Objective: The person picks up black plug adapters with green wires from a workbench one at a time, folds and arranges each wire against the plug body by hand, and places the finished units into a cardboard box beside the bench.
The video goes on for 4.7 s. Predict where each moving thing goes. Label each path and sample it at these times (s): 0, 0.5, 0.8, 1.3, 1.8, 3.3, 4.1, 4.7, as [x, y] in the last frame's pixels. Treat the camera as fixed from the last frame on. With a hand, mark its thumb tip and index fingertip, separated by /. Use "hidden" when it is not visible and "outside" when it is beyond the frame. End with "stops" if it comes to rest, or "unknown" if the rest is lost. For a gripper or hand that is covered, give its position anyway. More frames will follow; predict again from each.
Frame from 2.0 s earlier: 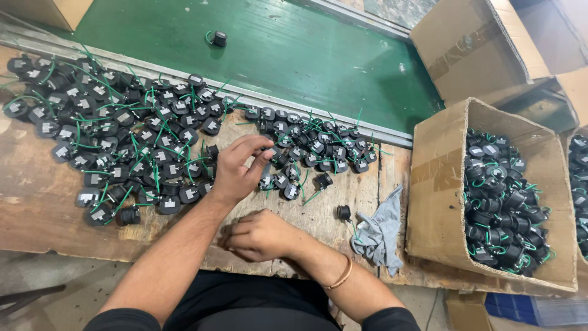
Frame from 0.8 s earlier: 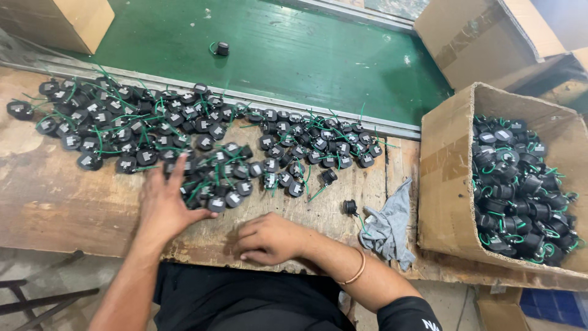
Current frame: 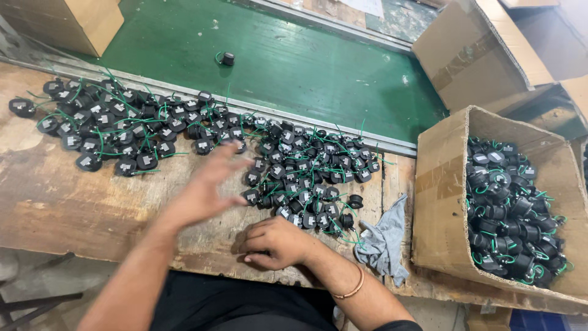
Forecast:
bunch of black plug adapters with green wires: [106, 136] [124, 139] [141, 152] [210, 170] [212, 171] [212, 171] hidden hidden
bunch of black plug adapters with green wires: [84, 94] [84, 94] [84, 94] [84, 94] [84, 94] [141, 133] stops
left hand: [246, 204]/[251, 156] [134, 121]/[92, 89] [156, 142]/[121, 110] [226, 168]/[202, 135] [159, 120]/[135, 86] [195, 135]/[183, 117] [244, 131]/[247, 120] [251, 138]/[251, 133]
right hand: [248, 261]/[241, 255] [247, 259]/[239, 253] [238, 262]/[230, 256] [217, 274]/[211, 270] [219, 270]/[212, 265] [230, 266]/[224, 261] [261, 220]/[260, 215] [273, 191]/[296, 159]

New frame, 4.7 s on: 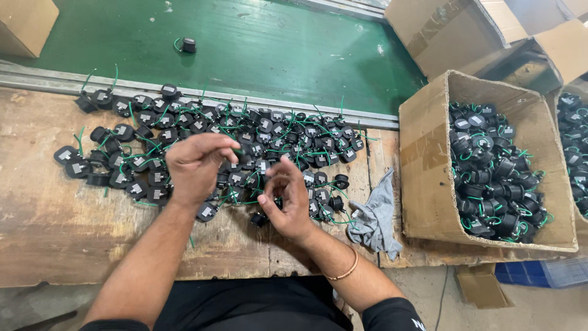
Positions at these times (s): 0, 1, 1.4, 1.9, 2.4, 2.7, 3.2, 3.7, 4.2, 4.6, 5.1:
black plug adapter with green wire: hidden [275, 177] [277, 180] [278, 188] [284, 185] [295, 179] hidden hidden hidden hidden hidden
left hand: [231, 146]/[231, 141] [261, 176]/[261, 170] [269, 193]/[265, 177] [259, 170]/[251, 159] [241, 154]/[239, 148] [241, 155]/[243, 154] [262, 184]/[268, 177] [272, 185]/[264, 177] [270, 187]/[272, 179] [273, 188]/[266, 179] [260, 168]/[257, 136]
right hand: [262, 197]/[282, 161] [264, 182]/[288, 148] [269, 185]/[284, 151] [265, 190]/[288, 160] [271, 183]/[273, 170] [271, 184]/[282, 157] [268, 196]/[272, 173] [266, 201]/[268, 178] [274, 195]/[277, 169] [271, 199]/[273, 174] [272, 191]/[287, 175]

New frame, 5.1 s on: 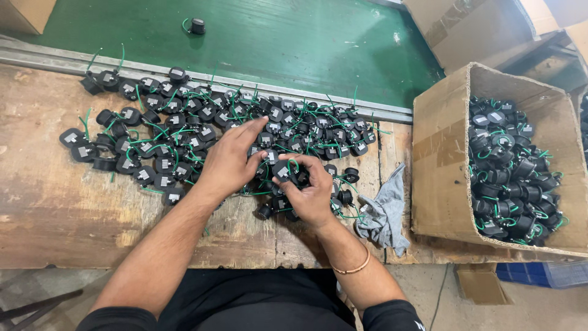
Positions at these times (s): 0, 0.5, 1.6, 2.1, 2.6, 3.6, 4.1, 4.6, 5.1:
black plug adapter with green wire: [283, 171] [300, 168] hidden hidden hidden hidden hidden hidden hidden
black plug adapter with green wire: hidden hidden [274, 177] [315, 156] [322, 170] [295, 191] [298, 187] [297, 190] [355, 182]
black plug adapter with green wire: hidden hidden hidden hidden [258, 169] [275, 186] [281, 175] [277, 183] [348, 165]
left hand: [264, 154]/[262, 120] [264, 153]/[260, 145] [281, 173]/[266, 163] [266, 168]/[250, 159] [259, 157]/[251, 153] [272, 180]/[277, 174] [276, 181]/[272, 172] [278, 173]/[270, 163] [282, 185]/[281, 172]
right hand: [276, 179]/[291, 162] [287, 165]/[287, 150] [273, 187]/[277, 162] [308, 169]/[315, 145] [305, 168]/[306, 159] [269, 199]/[279, 169] [270, 191]/[283, 164] [270, 196]/[280, 170] [339, 182]/[345, 154]

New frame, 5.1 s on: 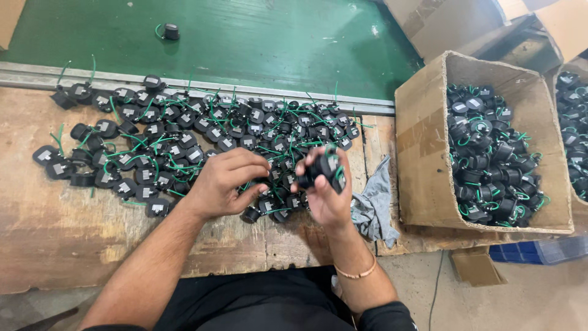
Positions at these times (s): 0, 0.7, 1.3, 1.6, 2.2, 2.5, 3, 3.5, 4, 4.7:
black plug adapter with green wire: [328, 164] [534, 83] hidden hidden hidden hidden hidden hidden hidden hidden
black plug adapter with green wire: hidden hidden hidden hidden [268, 182] [275, 173] [286, 168] [298, 157] [293, 162] hidden
left hand: [265, 188]/[263, 175] [259, 190]/[267, 182] [254, 198]/[254, 192] [248, 163]/[251, 158] [254, 172]/[267, 167] [265, 180]/[268, 169] [258, 185]/[247, 172] [243, 202]/[242, 193] [245, 175]/[247, 168] [260, 180]/[260, 170]
right hand: [320, 181]/[324, 152] [499, 92]/[531, 70] [502, 89]/[511, 88] [308, 163]/[313, 148] [257, 193]/[260, 170] [261, 185]/[268, 166] [271, 170]/[278, 154] [286, 159]/[290, 138] [272, 175]/[278, 142] [259, 192]/[272, 168]

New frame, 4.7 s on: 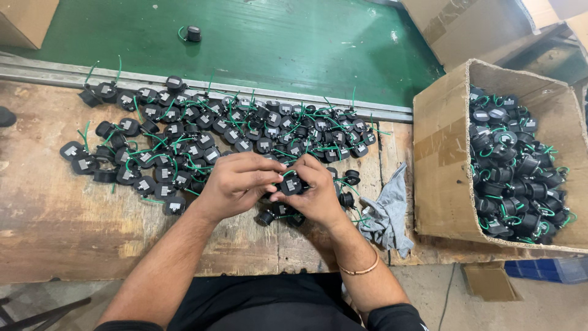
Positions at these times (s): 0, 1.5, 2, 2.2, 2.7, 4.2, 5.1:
black plug adapter with green wire: [291, 185] [309, 170] hidden hidden hidden hidden hidden
black plug adapter with green wire: hidden hidden [278, 194] [283, 192] [278, 194] [315, 193] [301, 200]
black plug adapter with green wire: hidden hidden hidden hidden hidden [292, 187] [280, 193]
left hand: [275, 187]/[276, 177] [248, 148]/[255, 144] [277, 180]/[279, 180] [275, 197]/[283, 189] [280, 188]/[272, 181] [272, 184]/[277, 180] [280, 186]/[270, 181]
right hand: [273, 197]/[286, 174] [281, 188]/[291, 152] [271, 207]/[273, 182] [277, 203]/[277, 178] [270, 205]/[275, 181] [287, 203]/[289, 182] [281, 205]/[280, 181]

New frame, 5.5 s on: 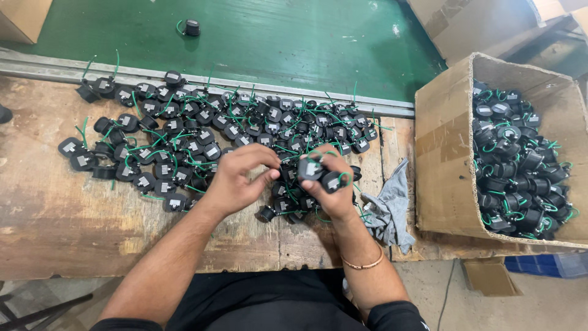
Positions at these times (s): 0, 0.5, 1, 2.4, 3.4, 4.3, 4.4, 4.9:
black plug adapter with green wire: [332, 182] [355, 162] [351, 163] [318, 176] [316, 182] hidden hidden hidden
black plug adapter with green wire: [310, 168] [341, 146] [337, 148] [300, 165] [300, 167] [520, 104] hidden hidden
black plug adapter with green wire: hidden hidden hidden [284, 184] [282, 184] [505, 119] hidden hidden
left hand: [280, 174]/[276, 165] [278, 190]/[281, 187] [277, 192]/[282, 187] [264, 165]/[268, 160] [277, 171]/[267, 165] [294, 189]/[290, 170] stops
right hand: [301, 185]/[305, 160] [348, 158]/[335, 138] [344, 159]/[331, 140] [298, 187]/[289, 158] [291, 191]/[290, 161] [551, 115]/[527, 100] [563, 100]/[539, 87] [450, 101]/[463, 93]

